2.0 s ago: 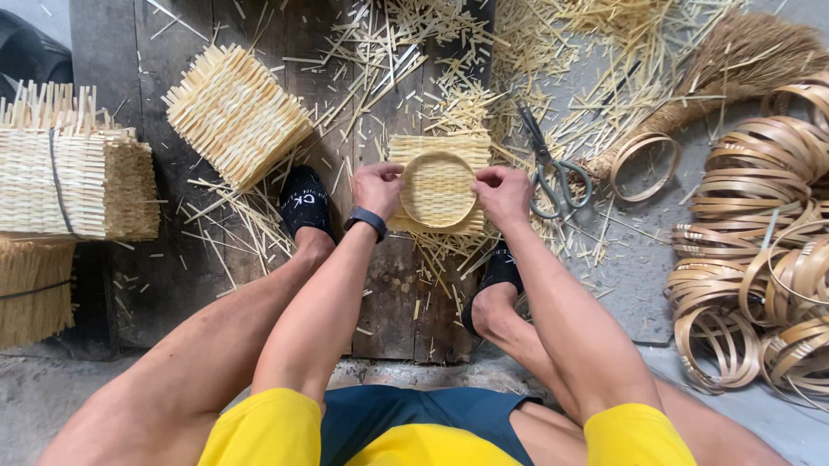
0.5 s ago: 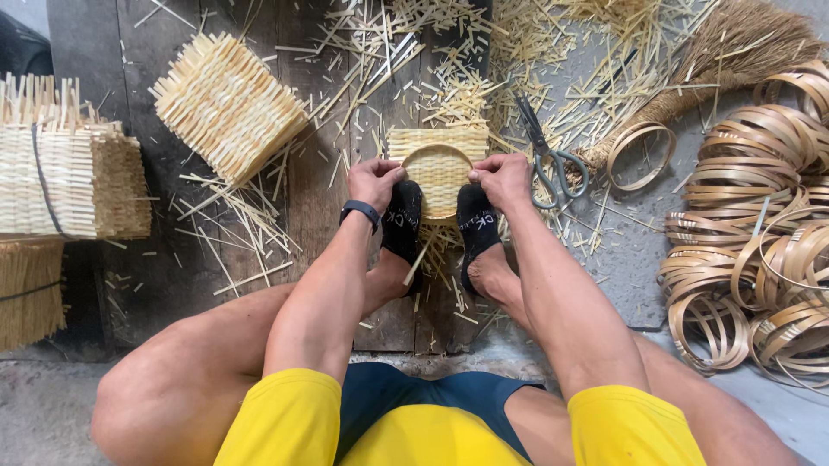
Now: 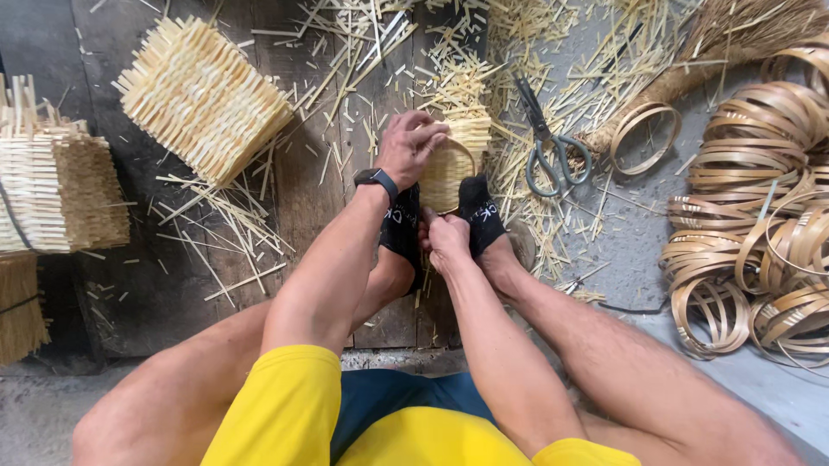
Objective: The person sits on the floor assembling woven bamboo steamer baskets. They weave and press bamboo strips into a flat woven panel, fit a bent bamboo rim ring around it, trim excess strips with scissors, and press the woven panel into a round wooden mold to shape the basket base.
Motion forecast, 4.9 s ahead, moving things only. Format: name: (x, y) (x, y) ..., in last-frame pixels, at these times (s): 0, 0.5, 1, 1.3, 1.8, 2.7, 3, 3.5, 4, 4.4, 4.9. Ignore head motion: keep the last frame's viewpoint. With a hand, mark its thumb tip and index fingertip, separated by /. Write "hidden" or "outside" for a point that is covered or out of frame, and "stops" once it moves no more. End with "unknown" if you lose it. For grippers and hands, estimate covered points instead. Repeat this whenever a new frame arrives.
green-handled scissors: (547, 142) (547, 142) (547, 142) (547, 142) (547, 142) (553, 134) (528, 141) (512, 130) (501, 130) stops
round wooden mold with block handle: hidden hidden hidden hidden (480, 117) (469, 119) (462, 125) stops
woven bamboo panel: (448, 162) (456, 135) (454, 121) (454, 113) (483, 83) (466, 108) (460, 113) (454, 117) stops
bamboo rim ring: (442, 176) (452, 143) (453, 128) (454, 118) (481, 87) (467, 117) (461, 123) stops
left hand: (446, 135)/(450, 125) (458, 94)/(455, 91) (459, 74)/(449, 81) (464, 60)/(455, 72) (470, 107)/(473, 87) (463, 140)/(487, 103) (464, 154)/(466, 106) (465, 153)/(465, 112) (452, 156)/(469, 121) (459, 151)/(452, 100) (450, 150)/(466, 104)
right hand: (422, 205)/(421, 217) (448, 164)/(438, 180) (479, 102)/(484, 111) (475, 95)/(479, 110) (637, 72)/(653, 64) (539, 155)/(547, 153) (530, 155)/(552, 136) (524, 145)/(543, 133) stops

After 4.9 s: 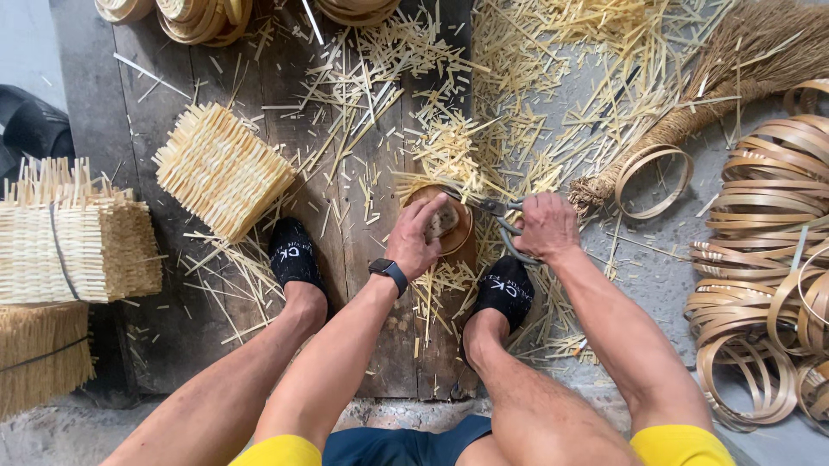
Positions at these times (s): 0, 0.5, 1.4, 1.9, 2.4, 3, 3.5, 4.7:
green-handled scissors: (497, 210) (506, 214) (498, 212) (497, 214) (494, 214) (550, 193) (541, 192) (541, 192)
round wooden mold with block handle: (439, 220) (432, 215) (433, 220) (433, 220) (433, 227) (430, 228) (446, 239) (437, 239)
bamboo rim ring: (438, 219) (430, 214) (432, 219) (432, 219) (432, 226) (430, 227) (446, 237) (437, 239)
left hand: (431, 240)/(443, 196) (441, 247)/(432, 195) (440, 245)/(427, 195) (428, 247)/(447, 209) (433, 255)/(452, 227) (412, 201)/(403, 195) (436, 204)/(435, 198) (419, 255)/(411, 236)
right hand: (523, 223)/(534, 212) (524, 218)/(533, 213) (517, 222)/(532, 212) (511, 231)/(532, 211) (509, 229)/(532, 213) (540, 223)/(570, 200) (471, 225)/(473, 223) (459, 252)/(464, 250)

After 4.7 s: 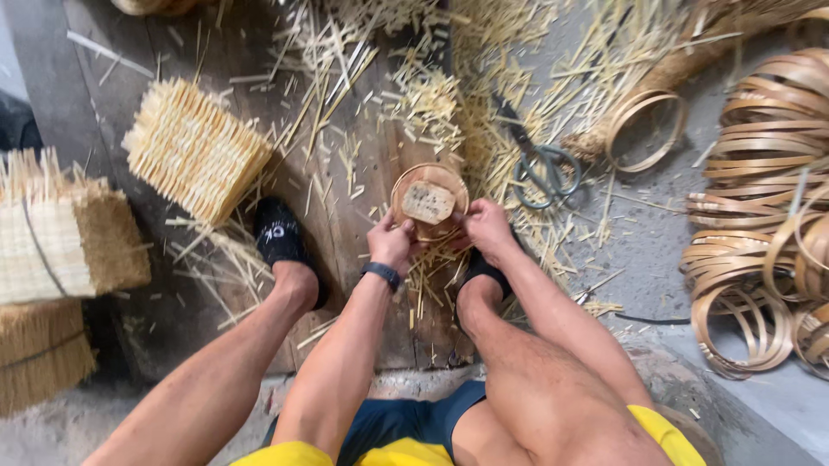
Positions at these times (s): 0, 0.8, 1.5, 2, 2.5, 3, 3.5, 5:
round wooden mold with block handle: (429, 202) (431, 198) (443, 210) (440, 201) (417, 182) (405, 168) hidden hidden
woven bamboo panel: hidden (424, 186) (383, 188) hidden hidden hidden hidden hidden
bamboo rim ring: (429, 202) (425, 189) (383, 188) hidden hidden hidden hidden hidden
woven bamboo panel: (194, 150) (194, 150) (194, 150) (194, 150) (194, 150) (176, 118) (373, 152) (401, 188)
left hand: (411, 220)/(402, 202) (398, 171)/(403, 171) (363, 157)/(359, 155) (382, 110)/(383, 121) (380, 160)/(374, 148) (237, 162)/(195, 128) (373, 192)/(388, 174) (325, 178)/(285, 163)
right hand: (452, 214)/(456, 211) (421, 221)/(435, 212) (451, 225)/(448, 218) (454, 209)/(444, 203) (439, 182)/(437, 172) (439, 181)/(433, 170) (462, 158)/(446, 158) (627, 148)/(631, 152)

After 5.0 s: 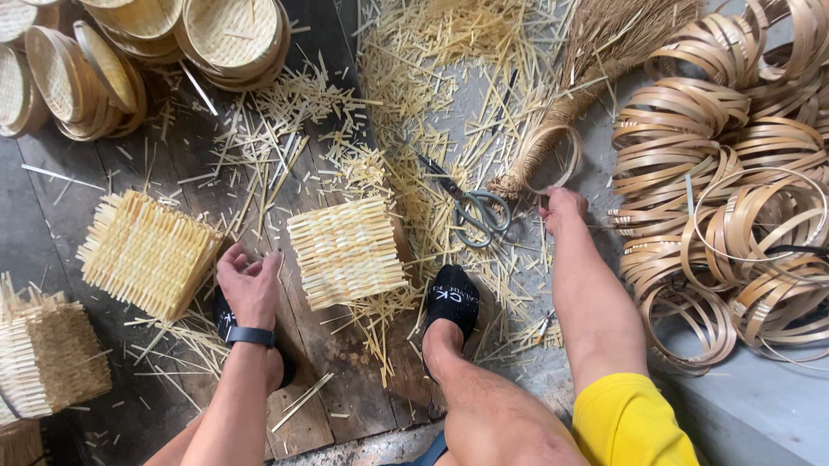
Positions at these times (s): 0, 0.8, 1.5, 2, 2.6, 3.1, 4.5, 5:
bamboo rim ring: (549, 160) (541, 180) (403, 343) (383, 359) (324, 276) (330, 254) (351, 244) (353, 244)
left hand: (276, 254)/(237, 247) (323, 248)/(307, 234) (336, 277)/(365, 267) (272, 235)/(307, 304) (247, 227)/(260, 242) (273, 215)/(277, 241) (315, 247)/(309, 246) (317, 248)/(313, 246)
right hand: (546, 182)/(552, 184) (556, 195)/(565, 190) (347, 315)/(342, 289) (320, 310)/(330, 303) (363, 200)/(358, 237) (376, 200)/(369, 230) (385, 230)/(386, 222) (386, 228)/(389, 219)

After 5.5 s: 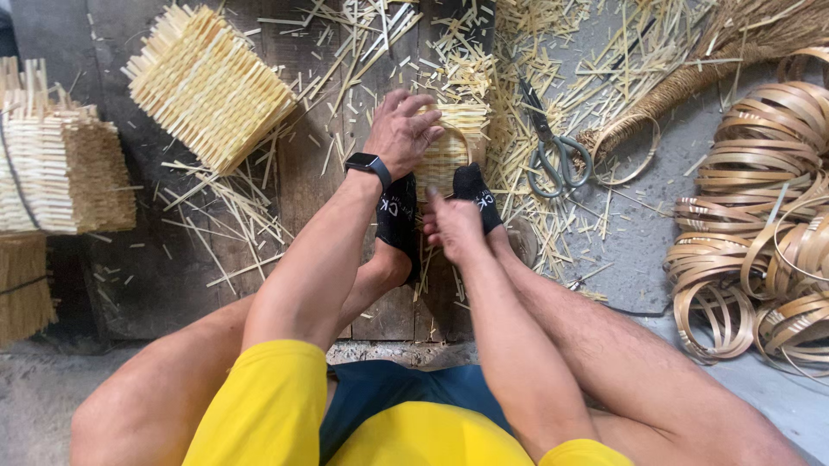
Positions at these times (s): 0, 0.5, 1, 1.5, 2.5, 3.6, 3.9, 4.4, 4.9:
green-handled scissors: (549, 144) (549, 144) (549, 144) (549, 144) (501, 189) (511, 160) (511, 159) (513, 159) (502, 152)
round wooden mold with block handle: hidden hidden hidden (439, 145) (442, 147) (450, 152) (448, 153) (447, 155) (450, 161)
woven bamboo panel: (443, 149) (442, 147) (442, 147) (457, 141) (454, 128) (461, 133) (461, 134) (458, 136) (464, 140)
bamboo rim ring: (437, 162) (438, 157) (436, 159) (440, 145) (440, 145) (449, 151) (447, 152) stops
left hand: (440, 130)/(439, 115) (439, 111)/(439, 113) (439, 102)/(438, 106) (427, 185)/(434, 179) (453, 173)/(435, 120) (457, 180)/(448, 130) (450, 182)/(448, 128) (453, 177)/(447, 133) (455, 181)/(462, 147)
right hand: (433, 185)/(430, 206) (448, 185)/(442, 193) (473, 122)/(478, 138) (573, 178)/(583, 166) (486, 203)/(497, 219) (525, 173)/(543, 166) (532, 162)/(540, 161) (525, 168)/(541, 158) (520, 166)/(537, 150)

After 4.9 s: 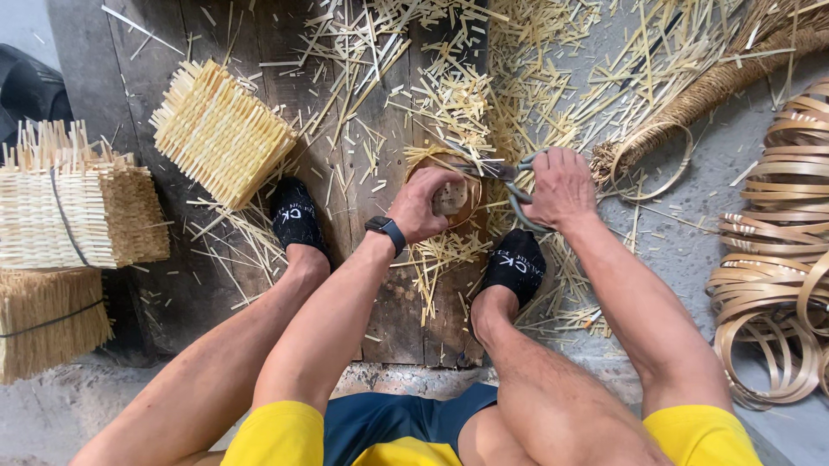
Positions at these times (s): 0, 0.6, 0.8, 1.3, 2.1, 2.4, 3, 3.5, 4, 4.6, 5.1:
green-handled scissors: (508, 176) (507, 179) (515, 179) (515, 177) (524, 172) (562, 150) (566, 166) stops
round wooden mold with block handle: (446, 192) (440, 185) (438, 183) (440, 183) (440, 191) (437, 192) (435, 215) (429, 210) (460, 213) (490, 193) (459, 181)
woven bamboo panel: (440, 181) (436, 176) (434, 175) hidden hidden hidden hidden hidden (454, 199) (391, 134) hidden
bamboo rim ring: (444, 189) (438, 183) (437, 181) (439, 182) (439, 190) (437, 192) (438, 217) (430, 213) (455, 202) (391, 134) hidden
left hand: (453, 213)/(457, 177) (448, 216)/(457, 181) (440, 223)/(456, 191) (446, 206)/(433, 157) (445, 218)/(459, 187) (420, 159)/(419, 159) (410, 187)/(415, 181) (401, 215)/(404, 221) (440, 195)/(444, 182) (353, 89)/(361, 112) (441, 162)/(450, 180)
right hand: (529, 190)/(547, 172) (526, 182)/(539, 176) (537, 185)/(552, 177) (531, 196)/(551, 176) (540, 182)/(560, 183) (552, 179)/(582, 156) (466, 212)/(468, 226) (460, 213)/(467, 232) (453, 225)/(475, 206) (521, 196)/(495, 186) (496, 176)/(470, 169)

